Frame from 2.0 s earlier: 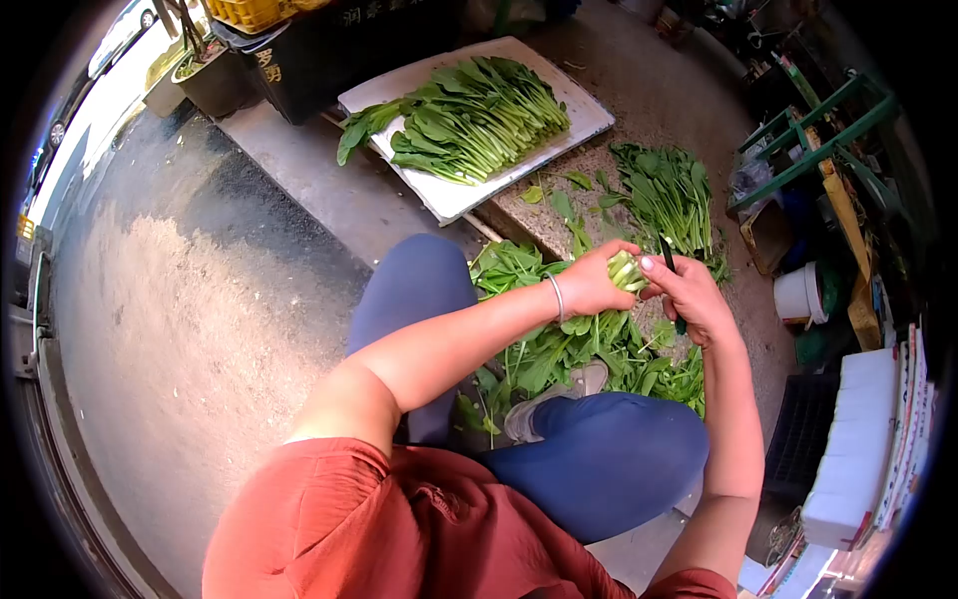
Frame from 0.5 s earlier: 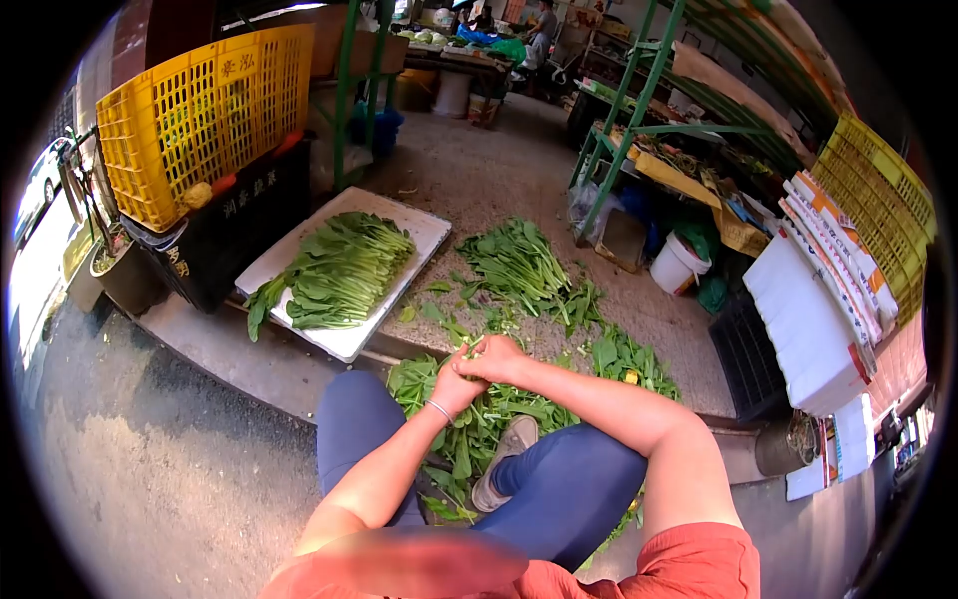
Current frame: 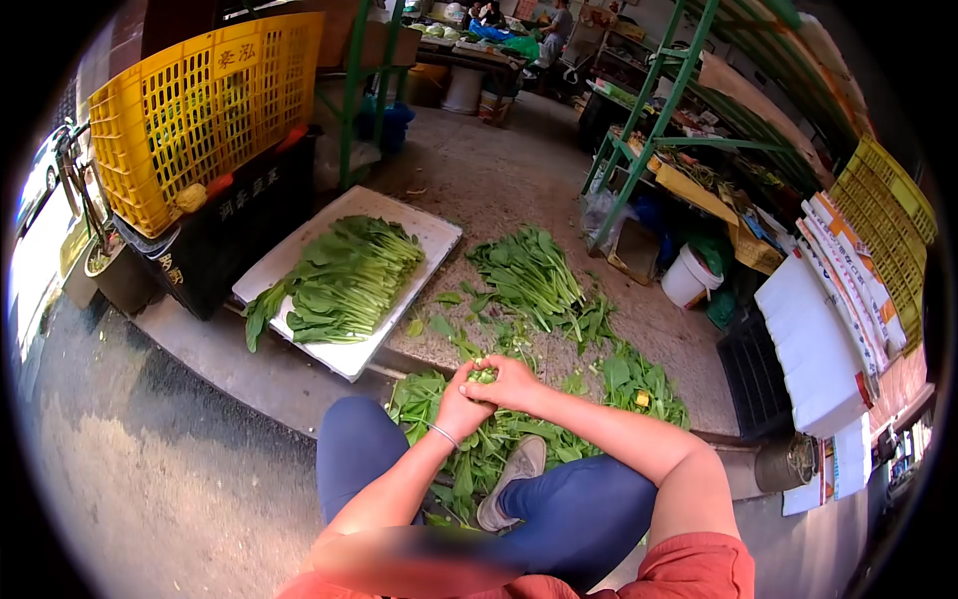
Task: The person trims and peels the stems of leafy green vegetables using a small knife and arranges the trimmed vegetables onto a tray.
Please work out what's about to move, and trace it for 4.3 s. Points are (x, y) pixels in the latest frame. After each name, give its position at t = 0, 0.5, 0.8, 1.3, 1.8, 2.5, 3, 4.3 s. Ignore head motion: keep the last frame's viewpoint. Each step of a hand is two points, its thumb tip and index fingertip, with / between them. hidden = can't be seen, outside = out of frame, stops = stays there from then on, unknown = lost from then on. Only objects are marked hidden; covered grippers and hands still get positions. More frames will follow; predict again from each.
bunch of leafy greens: (476, 401) (490, 402) (497, 409) (494, 412) (496, 410) (499, 414) (498, 435) (515, 432)
left hand: (495, 402)/(476, 362) (505, 404)/(486, 366) (508, 407)/(495, 369) (506, 409)/(489, 372) (502, 408)/(489, 366) (510, 410)/(499, 374) (521, 425)/(502, 378) (531, 417)/(515, 370)
right hand: (465, 391)/(481, 368) (480, 391)/(492, 372) (488, 394)/(499, 377) (478, 396)/(487, 379) (484, 397)/(490, 379) (488, 401)/(500, 381) (486, 401)/(503, 378) (504, 386)/(518, 375)

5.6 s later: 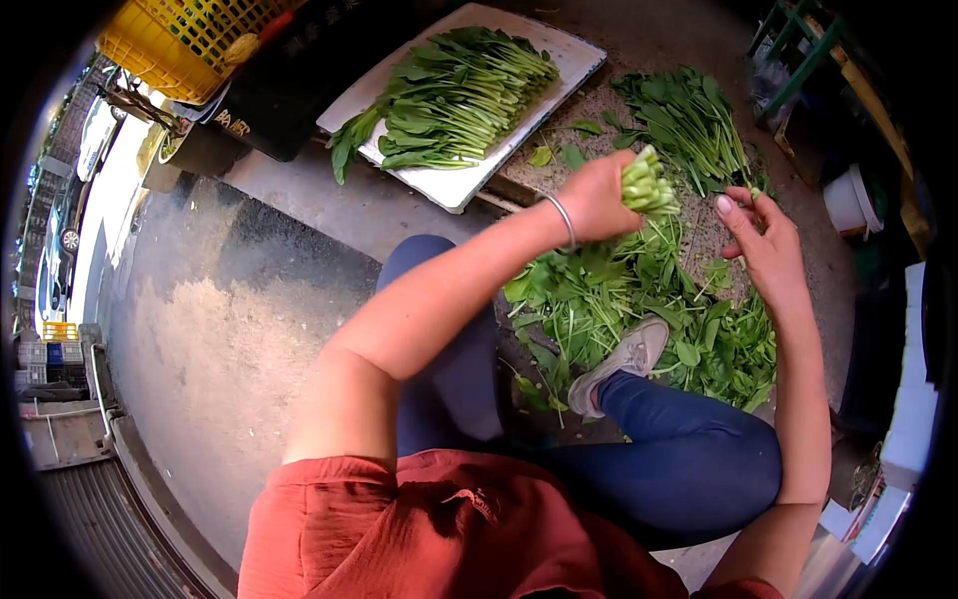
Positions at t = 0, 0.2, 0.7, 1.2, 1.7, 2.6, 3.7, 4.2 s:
small knife with green handle: (753, 210) (779, 206) (754, 197) (751, 207) (740, 207) hidden hidden (681, 194)
bunch of leafy greens: (611, 222) (452, 142) (402, 150) stops
bunch of leafy greens: hidden hidden hidden hidden hidden hidden (693, 173) (635, 189)
left hand: (635, 223)/(638, 188) (497, 151)/(515, 129) (442, 151)/(453, 146) (441, 163)/(463, 144) (440, 152)/(465, 136) (430, 169)/(459, 133) (627, 220)/(634, 201) (650, 174)/(651, 185)
right hand: (721, 201)/(728, 194) (746, 193)/(741, 188) (715, 192)/(712, 187) (716, 207)/(713, 203) (709, 209)/(706, 206) (714, 263)/(703, 251) (703, 194)/(706, 197) (679, 171)/(661, 179)

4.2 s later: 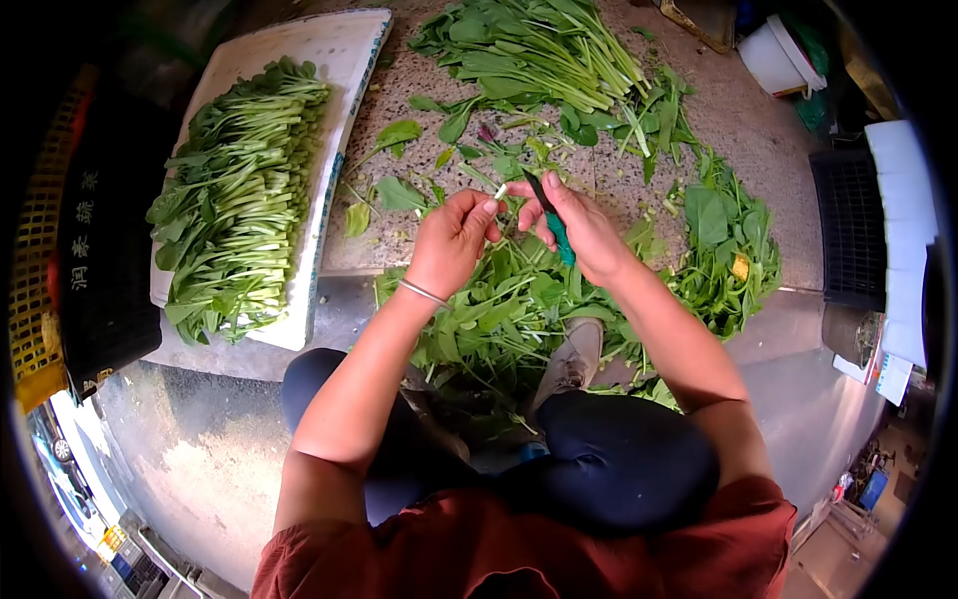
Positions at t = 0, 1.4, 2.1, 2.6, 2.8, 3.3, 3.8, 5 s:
small knife with green handle: (551, 217) (561, 216) (594, 112) (595, 99) (590, 117) (561, 193) (553, 192) (546, 206)
bunch of leafy greens: (479, 240) (489, 235) (461, 244) (451, 243) (451, 245) (461, 242) (461, 254) (417, 231)
left hand: (493, 204)/(501, 214) (507, 209)/(506, 217) (500, 200)/(505, 210) (492, 207)/(488, 210) (491, 208)/(487, 211) (495, 222)/(502, 192) (496, 208)/(493, 200) (475, 222)/(458, 193)
right hand: (535, 186)/(514, 199) (561, 175)/(518, 200) (578, 112)/(598, 98) (572, 109)/(587, 95) (559, 107)/(564, 101) (529, 219)/(526, 202) (502, 201)/(512, 195) (498, 214)/(513, 224)

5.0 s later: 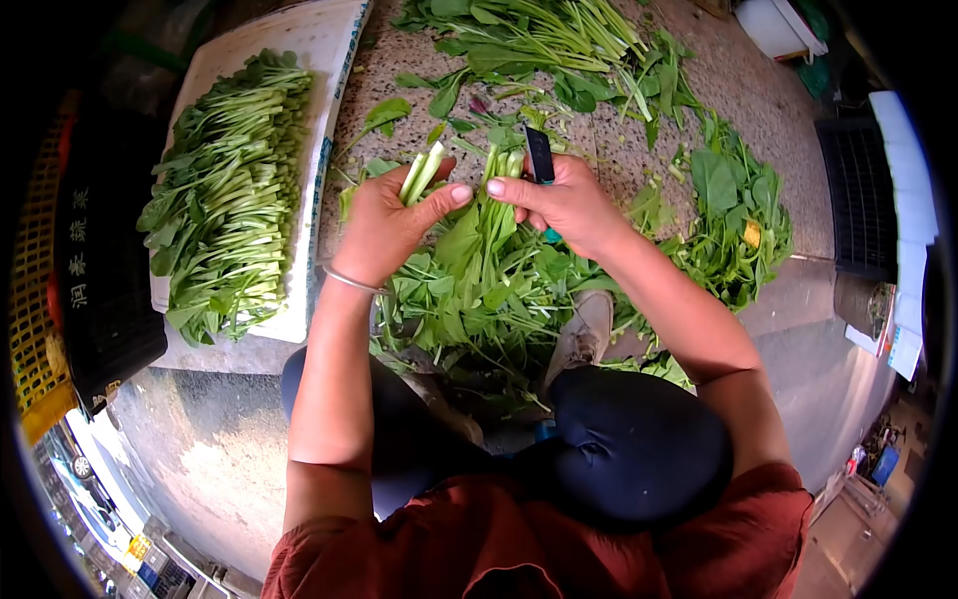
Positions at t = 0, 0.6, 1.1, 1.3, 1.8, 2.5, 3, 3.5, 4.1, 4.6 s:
small knife with green handle: (543, 174) (544, 198) (515, 176) (540, 157) (518, 177) (523, 170) (517, 153) (510, 134) (573, 87) (599, 69)
bunch of leafy greens: (407, 210) (445, 235) (448, 243) (448, 245) (448, 242) (458, 236) (434, 223) (411, 207) (408, 221) (422, 196)
left hand: (467, 196)/(449, 167) (480, 184)/(491, 174) (487, 192)/(496, 202) (492, 194)/(500, 205) (492, 204)/(493, 207) (492, 208)/(490, 216) (480, 188)/(464, 174) (460, 169)/(450, 163) (449, 162)/(447, 173) (456, 153)/(452, 154)
right hand: (492, 186)/(509, 196) (527, 155)/(493, 158) (511, 183)/(491, 157) (537, 155)/(520, 139) (513, 183)/(500, 157) (513, 170)/(490, 154) (553, 59)/(561, 57) (481, 134)/(462, 147) (496, 112)/(477, 107) (593, 74)/(604, 65)

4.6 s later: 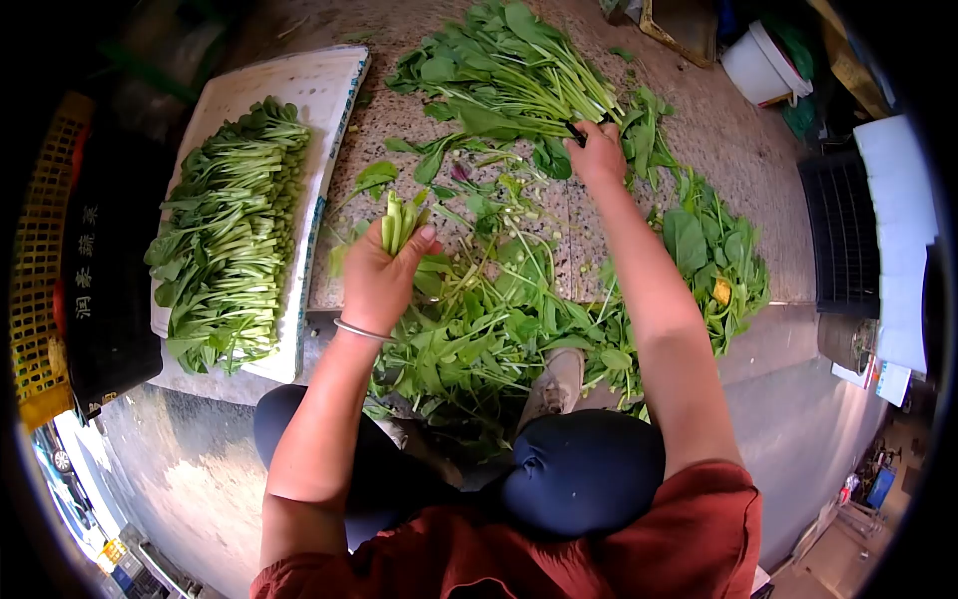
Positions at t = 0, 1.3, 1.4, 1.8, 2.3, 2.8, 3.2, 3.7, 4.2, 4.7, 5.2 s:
small knife with green handle: (576, 135) (516, 259) (521, 253) (533, 230) (545, 207) (517, 242) (485, 223) (500, 232) (514, 241) (464, 229) (495, 127)
bunch of leafy greens: (398, 270) (404, 294) (408, 291) (402, 290) (414, 269) (408, 293) (411, 291) (411, 274) (403, 271) (395, 289) (380, 279)
left hand: (428, 232)/(426, 232) (446, 252)/(447, 249) (439, 249)/(437, 247) (408, 216)/(422, 230) (457, 258)/(461, 238) (453, 250)/(440, 239) (456, 257)/(447, 245) (452, 255)/(439, 241) (440, 259)/(427, 245) (433, 254)/(417, 251) (418, 243)/(405, 231)
right hand: (570, 140)/(582, 130) (480, 224)/(455, 219) (485, 218)/(461, 217) (605, 102)/(625, 84) (522, 207)/(523, 193) (504, 204)/(470, 209) (477, 224)/(456, 214) (544, 93)/(558, 95) (472, 255)/(473, 245) (452, 229)/(434, 216) (496, 134)/(496, 119)

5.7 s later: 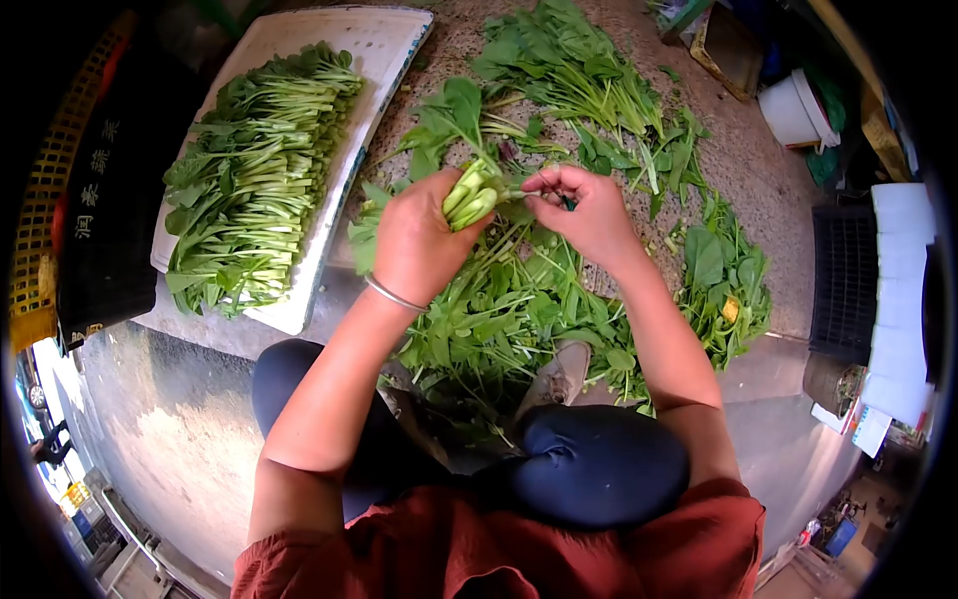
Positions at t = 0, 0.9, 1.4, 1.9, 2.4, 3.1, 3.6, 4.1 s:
small knife with green handle: (560, 199) (551, 244) (536, 142) (550, 224) (501, 209) (541, 205) (515, 229) (531, 204)
bunch of leafy greens: (442, 217) (447, 257) (411, 232) (440, 224) (421, 230) (436, 231) (427, 245) (438, 256)
left hand: (484, 213)/(471, 185) (490, 234)/(482, 218) (451, 203)/(435, 187) (489, 217)/(468, 188) (471, 219)/(445, 192) (472, 230)/(448, 197) (467, 222)/(438, 202) (483, 236)/(458, 215)
right hand: (531, 206)/(528, 190) (523, 201)/(496, 195) (525, 156)/(538, 150) (542, 179)/(503, 163) (488, 232)/(491, 198) (504, 193)/(502, 204) (496, 196)/(472, 180) (490, 200)/(484, 193)

